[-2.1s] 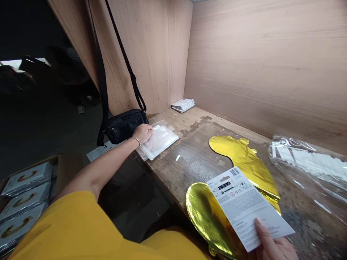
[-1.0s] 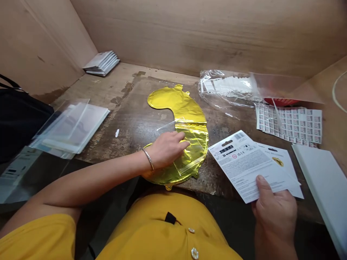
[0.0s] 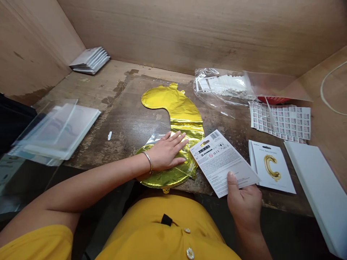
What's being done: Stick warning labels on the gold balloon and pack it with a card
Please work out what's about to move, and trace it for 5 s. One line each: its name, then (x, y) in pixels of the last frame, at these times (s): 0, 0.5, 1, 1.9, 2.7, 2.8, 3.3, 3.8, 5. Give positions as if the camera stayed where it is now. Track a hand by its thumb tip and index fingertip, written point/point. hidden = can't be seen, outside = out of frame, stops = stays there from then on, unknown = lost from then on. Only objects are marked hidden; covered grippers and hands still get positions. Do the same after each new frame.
white printed packaging card: (223, 163) (214, 173) (205, 166) (202, 154) (197, 150) (197, 151) (194, 155) (183, 156) (186, 153)
clear plastic sleeve: (171, 151) (172, 150) (172, 148) (177, 128) (181, 131) (180, 131) (164, 118) (155, 127) (186, 143)
right hand: (229, 175)/(227, 167) (220, 177)/(215, 174) (215, 166)/(208, 163) (210, 161)/(204, 153) (208, 157)/(206, 146) (207, 157)/(205, 147) (203, 162)/(199, 151) (200, 167)/(195, 177) (196, 185)/(192, 177)

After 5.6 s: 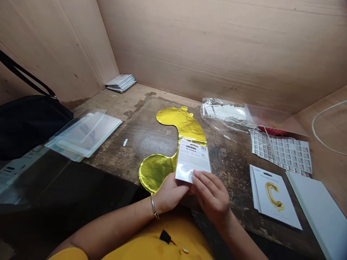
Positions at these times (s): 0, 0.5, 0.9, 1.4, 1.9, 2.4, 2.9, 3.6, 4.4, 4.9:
white printed packaging card: (193, 161) (194, 157) (198, 154) (187, 160) (196, 171) (196, 171) (193, 167) (189, 156) (180, 162) (180, 158)
clear plastic sleeve: (193, 160) (194, 157) (198, 154) (186, 160) (196, 171) (196, 171) (193, 167) (189, 157) (181, 164) (181, 160)
left hand: (195, 187)/(201, 182) (195, 183)/(198, 179) (195, 182)/(200, 179) (187, 179)/(192, 169) (192, 191)/(198, 181) (191, 192)/(193, 188) (192, 188)/(196, 179) (189, 178)/(193, 169) (184, 186)/(186, 161) (183, 180)/(187, 161)
right hand: (195, 185)/(189, 180) (193, 179)/(190, 178) (194, 178)/(211, 156) (194, 198)/(197, 166) (213, 148)/(214, 151) (218, 152)/(219, 155) (198, 177)/(204, 160) (196, 180)/(206, 164) (209, 147)/(207, 152) (210, 112)/(214, 110)

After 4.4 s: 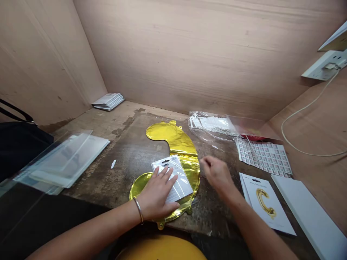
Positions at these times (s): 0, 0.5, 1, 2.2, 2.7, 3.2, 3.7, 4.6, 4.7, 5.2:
white straw: hidden hidden hidden hidden hidden hidden (211, 137) (202, 195) (205, 196) (205, 193)
left hand: (178, 204)/(178, 176) (178, 197)/(180, 176) (182, 197)/(180, 175) (181, 196)/(180, 176) (181, 196)/(181, 176) (182, 195)/(181, 176) (181, 196)/(181, 175) (186, 198)/(184, 174) (188, 193)/(183, 173) (191, 182)/(180, 181)
right hand: (199, 159)/(197, 163) (197, 123)/(200, 121) (198, 124)/(201, 123) (221, 147)/(219, 147) (212, 137)/(215, 136) (211, 136)/(215, 135) (211, 139)/(215, 139) (212, 207)/(210, 208) (218, 208)/(215, 207) (217, 208)/(217, 210)

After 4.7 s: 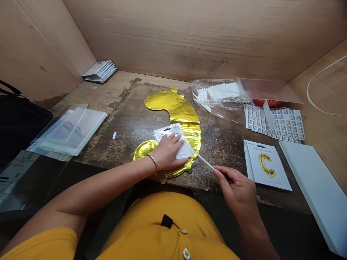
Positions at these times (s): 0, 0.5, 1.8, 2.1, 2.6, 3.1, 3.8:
white straw: (205, 161) (204, 158) (193, 155) hidden hidden hidden hidden
left hand: (188, 159)/(185, 142) (191, 149)/(181, 149) (184, 156)/(186, 137) (163, 172)/(171, 167) (160, 170)/(170, 165) (160, 170)/(169, 165) (167, 166)/(170, 165)
right hand: (217, 171)/(214, 170) (216, 170)/(216, 171) (194, 155)/(190, 152) (192, 167)/(186, 160) (175, 167)/(174, 167) (174, 174)/(166, 173) (169, 165)/(170, 169)

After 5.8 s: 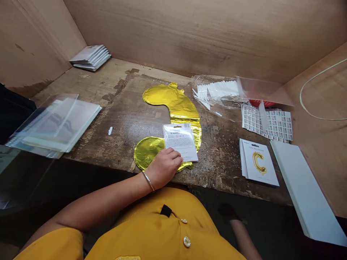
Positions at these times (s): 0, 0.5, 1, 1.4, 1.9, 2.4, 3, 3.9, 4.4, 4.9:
white printed packaging card: (181, 142) (180, 143) (175, 142) (177, 144) (175, 143) (166, 139) (167, 140) (167, 136) stops
clear plastic sleeve: (181, 144) (180, 143) (175, 142) (177, 144) (175, 143) (166, 139) (167, 140) (167, 136) stops
stack of large clear bags: (264, 92) (264, 92) (264, 92) (264, 92) (264, 92) (264, 92) (260, 94) (218, 147) stops
left hand: (183, 162)/(182, 162) (181, 158)/(180, 162) (158, 144)/(157, 136) (171, 144)/(159, 125) (175, 140)/(163, 120) (159, 131)/(158, 125) (165, 134)/(164, 131) (205, 147)/(214, 137) (211, 160)/(219, 150) (212, 160)/(216, 151)
right hand: (210, 192)/(209, 188) (198, 165)/(197, 155) (188, 150)/(187, 152) (189, 150)/(185, 150) (190, 151)/(185, 150) (255, 113)/(248, 109) (249, 94)/(254, 90) (252, 157)/(242, 147) (274, 94)/(279, 91) unknown

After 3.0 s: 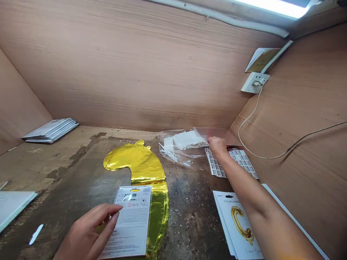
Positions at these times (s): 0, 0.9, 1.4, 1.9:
stack of large clear bags: (214, 139) (195, 208) stops
left hand: (117, 220)/(121, 210) (174, 220)/(182, 202) (186, 239)/(193, 216) (189, 238)/(192, 217)
right hand: (206, 141)/(208, 137) (230, 217)/(216, 204) (223, 140)/(225, 137) unknown

